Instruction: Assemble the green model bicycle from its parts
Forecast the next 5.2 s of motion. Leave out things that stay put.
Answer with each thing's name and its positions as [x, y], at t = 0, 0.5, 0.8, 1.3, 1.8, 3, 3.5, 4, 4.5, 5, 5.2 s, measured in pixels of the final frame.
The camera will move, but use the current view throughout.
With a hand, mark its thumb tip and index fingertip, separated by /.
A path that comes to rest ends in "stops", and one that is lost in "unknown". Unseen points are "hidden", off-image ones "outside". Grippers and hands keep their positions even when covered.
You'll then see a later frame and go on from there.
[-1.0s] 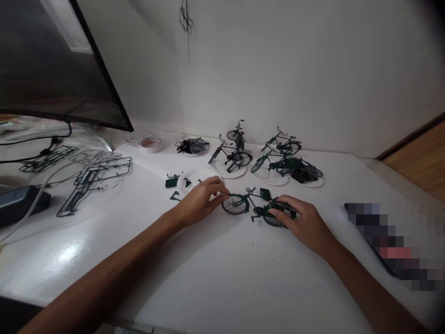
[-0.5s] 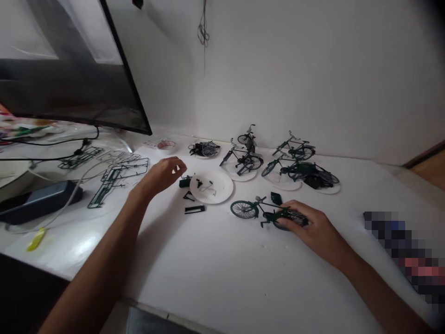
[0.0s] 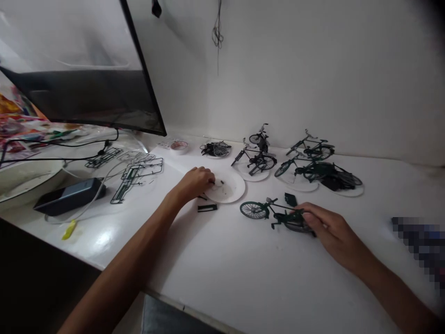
green model bicycle: [277, 215] [277, 215] [272, 211] [281, 219] [279, 226] [271, 224] [270, 225] [271, 225] [273, 226] [267, 221] [267, 223]
small dark bicycle part: hidden [222, 181] [255, 184] [283, 206] hidden [286, 210] [285, 216] [287, 217] [286, 219] [279, 210] [278, 212]
left hand: [212, 182]/[214, 183] [220, 179]/[227, 176] [252, 186]/[262, 183] [282, 208]/[280, 209] [288, 215]/[277, 217] [273, 213]/[274, 212] [270, 212]/[272, 213] [271, 214]/[272, 215] [272, 217]/[272, 218] [266, 209]/[267, 212] [269, 211]/[266, 213]
right hand: [300, 214]/[292, 214] [291, 220]/[288, 210] [284, 217]/[284, 202] [282, 217]/[290, 201] [283, 221]/[282, 214] [291, 211]/[287, 207] [292, 214]/[287, 212] [292, 221]/[288, 214] [293, 224]/[286, 216] [283, 225]/[277, 205] [284, 224]/[276, 206]

